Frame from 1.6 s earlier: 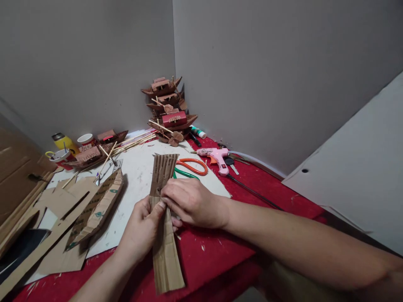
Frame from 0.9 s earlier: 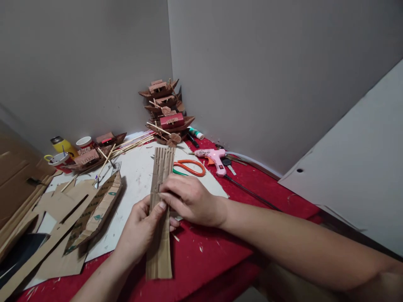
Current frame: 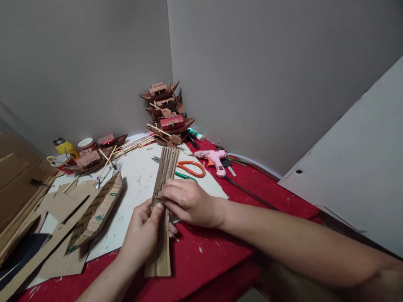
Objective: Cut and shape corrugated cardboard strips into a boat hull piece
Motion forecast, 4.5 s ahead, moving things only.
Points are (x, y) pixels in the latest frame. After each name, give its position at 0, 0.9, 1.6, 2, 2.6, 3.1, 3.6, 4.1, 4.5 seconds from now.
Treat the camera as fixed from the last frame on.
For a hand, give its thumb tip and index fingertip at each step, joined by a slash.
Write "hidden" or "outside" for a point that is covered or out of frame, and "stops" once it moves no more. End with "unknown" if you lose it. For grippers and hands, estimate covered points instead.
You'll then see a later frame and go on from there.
corrugated cardboard strip: (162, 210) (163, 195) (165, 185) (167, 187) (167, 179) (165, 177) (170, 169) (171, 170) (175, 170)
thin brown paper liner: hidden hidden hidden (170, 203) (173, 195) (169, 197) (171, 187) (179, 206) (182, 210)
left hand: (167, 200)/(171, 208) (166, 200)/(167, 208) (164, 200)/(165, 203) (166, 202)/(165, 209) (166, 201)/(168, 206) (166, 200)/(169, 203) (162, 197)/(165, 201) (162, 197)/(163, 204) (165, 200)/(165, 207)
right hand: (162, 201)/(161, 205) (165, 203)/(161, 205) (163, 195)/(160, 196) (160, 214)/(160, 207) (163, 198)/(160, 200) (160, 199)/(159, 199) (164, 192)/(159, 193) (161, 206)/(163, 205) (159, 211)/(164, 209)

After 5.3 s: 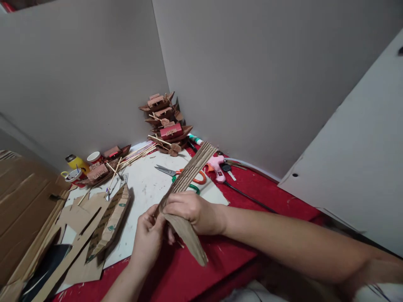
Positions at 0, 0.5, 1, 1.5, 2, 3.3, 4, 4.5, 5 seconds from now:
corrugated cardboard strip: (184, 180) (179, 175) (165, 189) (157, 175) (127, 175) (158, 179) (158, 191) (152, 232) (149, 227)
thin brown paper liner: (188, 235) (190, 225) (185, 265) (185, 278) (197, 286) hidden hidden hidden hidden
left hand: (170, 210)/(170, 217) (168, 212)/(174, 218) (156, 211)/(163, 209) (167, 211)/(166, 216) (144, 196)/(145, 192) (173, 207)/(167, 209) (164, 213)/(165, 211) (148, 205)/(148, 207) (152, 209)/(151, 203)
right hand: (166, 229)/(167, 222) (166, 220)/(164, 214) (167, 237)/(163, 235) (167, 236)/(164, 237) (167, 261)/(161, 258) (293, 297)/outside (158, 195)/(168, 199) (153, 217)/(161, 218) (152, 208)/(156, 213)

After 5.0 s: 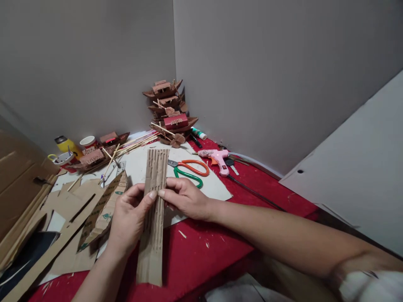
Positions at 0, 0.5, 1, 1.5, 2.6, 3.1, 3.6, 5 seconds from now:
corrugated cardboard strip: (154, 214) (165, 213) (167, 187) (120, 176) (87, 211) (141, 217) (149, 215) (99, 199)
left hand: (158, 194)/(156, 189) (164, 195)/(161, 191) (172, 199)/(177, 205) (138, 182)/(143, 185) (135, 192)/(132, 189) (152, 204)/(151, 192) (156, 204)/(156, 191) (135, 195)/(135, 194)
right hand: (158, 193)/(161, 200) (164, 186)/(173, 191) (175, 164)/(177, 175) (158, 211)/(165, 217) (165, 185)/(162, 200) (167, 185)/(173, 195) (170, 184)/(171, 193) (170, 181)/(171, 189)

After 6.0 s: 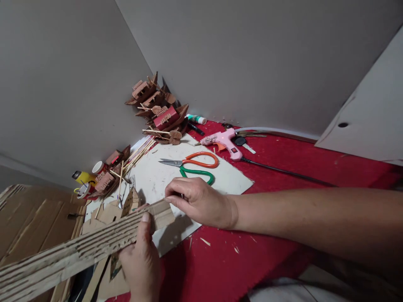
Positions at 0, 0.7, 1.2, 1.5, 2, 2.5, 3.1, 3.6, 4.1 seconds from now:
corrugated cardboard strip: (91, 249) (92, 251) (92, 257) (96, 260) (93, 229) (107, 212) (95, 226) (99, 216) (123, 201)
right hand: (167, 197)/(169, 202) (174, 208)/(171, 211) (166, 210)/(170, 211) (169, 208)/(171, 211) (169, 207)/(171, 210) (172, 216)/(174, 219) (171, 208)/(171, 209) (177, 263)/(179, 267) (167, 210)/(162, 212)

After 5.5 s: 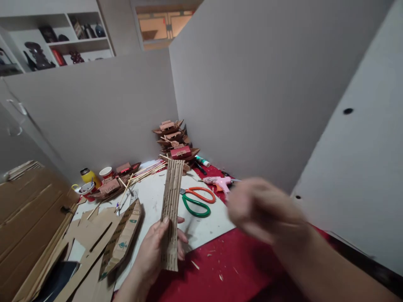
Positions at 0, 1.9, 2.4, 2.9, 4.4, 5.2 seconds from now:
corrugated cardboard strip: (171, 214) (187, 221) (183, 230) (185, 241) (181, 243) (188, 255)
right hand: (208, 197)/(209, 211) (189, 199)/(192, 201) (181, 207)/(183, 209) (179, 215)/(175, 208) (182, 202)/(184, 204) (182, 230)/(182, 233)

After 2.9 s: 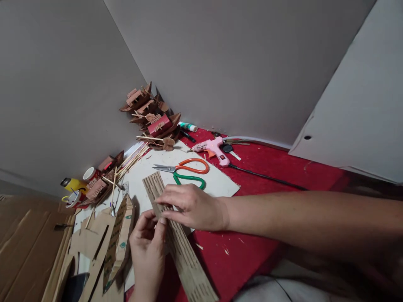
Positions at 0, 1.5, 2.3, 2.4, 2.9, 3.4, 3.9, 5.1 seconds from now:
corrugated cardboard strip: (176, 239) (174, 238) (185, 248) (187, 249) (183, 245) (181, 238) (180, 236) (181, 256)
left hand: (164, 217)/(161, 212) (162, 213)/(159, 209) (167, 222)/(167, 215) (168, 223)/(169, 217) (158, 217)/(157, 215) (170, 217)/(167, 208) (168, 217)/(168, 214) (175, 220)/(176, 219)
right hand: (162, 213)/(156, 205) (165, 193)/(168, 195) (175, 220)/(175, 225) (177, 221)/(177, 226) (174, 219)/(177, 222) (169, 213)/(173, 219) (165, 210)/(175, 216) (169, 206)/(174, 207)

